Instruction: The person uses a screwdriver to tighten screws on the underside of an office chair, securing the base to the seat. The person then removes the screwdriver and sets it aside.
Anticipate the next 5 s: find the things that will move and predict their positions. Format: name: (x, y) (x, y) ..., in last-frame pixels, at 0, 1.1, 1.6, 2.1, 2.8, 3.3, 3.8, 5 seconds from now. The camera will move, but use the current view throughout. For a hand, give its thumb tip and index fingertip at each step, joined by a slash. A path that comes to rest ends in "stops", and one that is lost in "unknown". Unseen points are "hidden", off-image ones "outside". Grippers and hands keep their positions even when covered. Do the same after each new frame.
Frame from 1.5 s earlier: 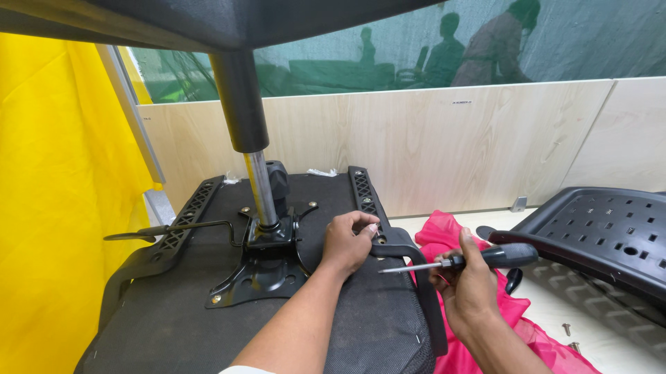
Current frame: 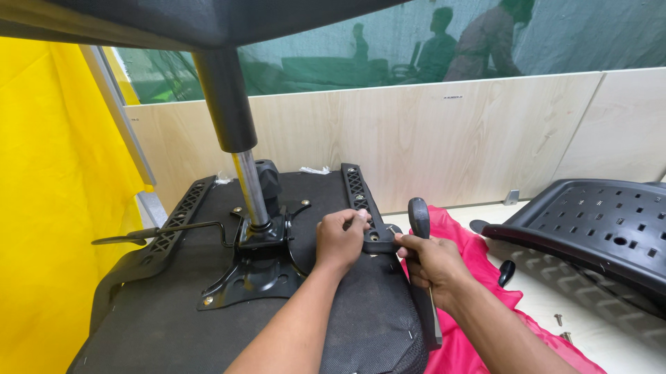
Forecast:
black-handled screwdriver: (424, 249) (575, 301) (603, 352) (594, 351) (602, 354) (582, 363) (582, 365) (536, 293)
small silver screw: (369, 220) (536, 268) (571, 325) (570, 327) stops
left hand: (364, 208)/(369, 215) (508, 278)/(503, 276) (548, 351)/(558, 322) (550, 331)/(540, 324) (529, 353)/(514, 344) (521, 352)/(513, 354) (504, 340)/(505, 339) (509, 229)/(506, 228)
right hand: (400, 237)/(405, 247) (546, 279)/(559, 291) (577, 330)/(581, 335) (566, 331)/(574, 337) (568, 334)/(584, 347) (555, 362)/(553, 364) (549, 353)/(560, 364) (524, 272)/(521, 284)

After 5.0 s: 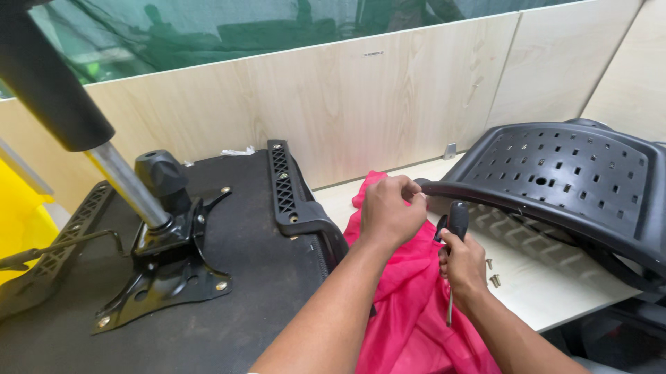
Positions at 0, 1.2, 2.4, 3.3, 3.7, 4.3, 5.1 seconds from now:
black-handled screwdriver: (455, 249) (362, 171) (301, 131) (285, 115) (278, 111) (278, 107) (271, 109)
left hand: (419, 194)/(417, 193) (304, 198)/(288, 184) (286, 181)/(287, 177) (277, 170)/(284, 165) (278, 168)/(283, 162) stops
right hand: (444, 230)/(442, 242) (346, 164)/(361, 167) (291, 124)/(317, 84) (273, 104)/(281, 60) (263, 101)/(265, 55) (263, 98)/(268, 55) (254, 101)/(258, 58)

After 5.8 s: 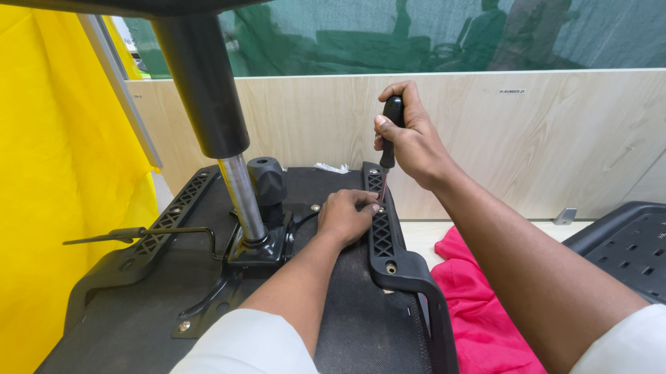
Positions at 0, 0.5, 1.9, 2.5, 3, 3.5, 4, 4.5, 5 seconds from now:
black-handled screwdriver: (389, 149) (389, 149) (388, 149) (412, 152) (396, 149) (397, 148) (398, 152) (388, 150) (391, 149)
right hand: (377, 118)/(382, 101) (384, 92)/(382, 103) (386, 92)/(379, 104) (422, 88)/(430, 110) (406, 77)/(396, 109) (402, 80)/(403, 109) (410, 72)/(398, 108) (388, 71)/(381, 107) (396, 74)/(390, 109)

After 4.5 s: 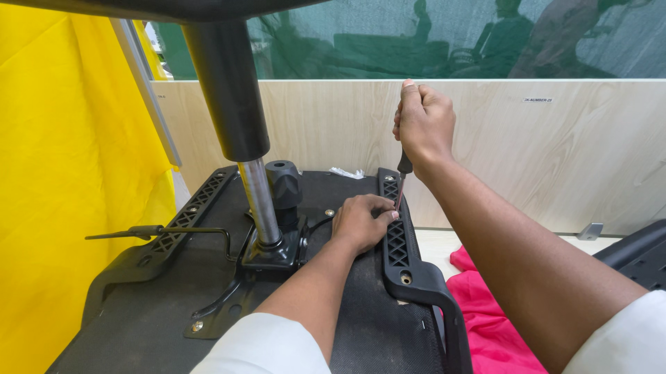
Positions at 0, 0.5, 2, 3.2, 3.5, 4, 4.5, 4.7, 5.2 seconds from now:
right hand: (409, 79)/(401, 115) (418, 82)/(410, 116) (407, 93)/(399, 113) (426, 102)/(419, 110) (396, 102)/(386, 104) (421, 87)/(417, 112) (401, 99)/(424, 115) (424, 92)/(429, 111) (404, 95)/(387, 109)

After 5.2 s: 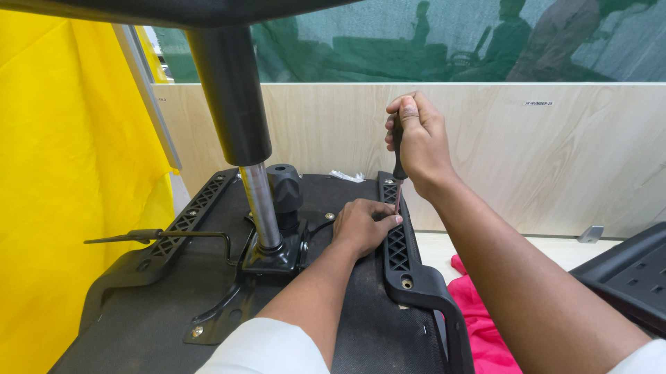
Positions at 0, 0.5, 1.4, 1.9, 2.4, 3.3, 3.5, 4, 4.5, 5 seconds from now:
black-handled screwdriver: (400, 161) (422, 158) (390, 160) (393, 159) (408, 161) (400, 163) (401, 162) (410, 159) (397, 160) (409, 163)
right hand: (407, 100)/(390, 114) (437, 96)/(433, 110) (369, 102)/(369, 116) (370, 104)/(378, 111) (395, 90)/(411, 113) (387, 98)/(391, 120) (394, 100)/(398, 119) (408, 104)/(415, 112) (383, 114)/(400, 110) (422, 98)/(410, 112)

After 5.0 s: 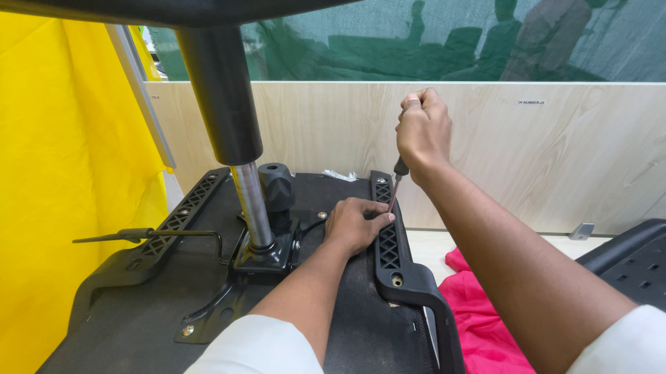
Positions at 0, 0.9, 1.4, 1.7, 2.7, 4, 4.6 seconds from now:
black-handled screwdriver: (403, 162) (386, 160) (398, 162) (404, 161) (403, 165) (403, 157) (397, 154)
right hand: (416, 97)/(404, 112) (370, 105)/(369, 118) (398, 101)/(395, 118) (406, 101)/(414, 117) (419, 106)/(406, 114) (404, 81)/(406, 105) (400, 86)/(397, 103)

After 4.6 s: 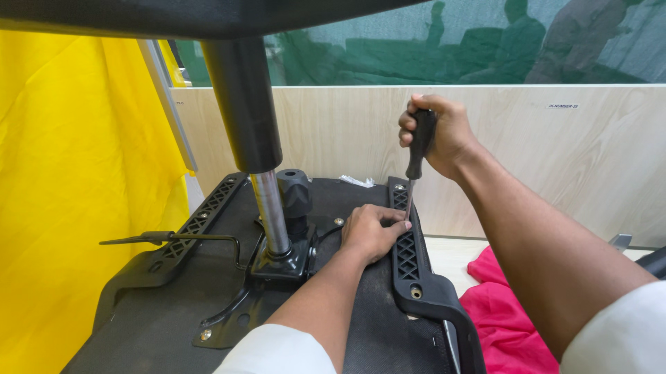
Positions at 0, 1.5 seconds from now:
right hand: (419, 94)/(416, 111) (410, 110)/(397, 120)

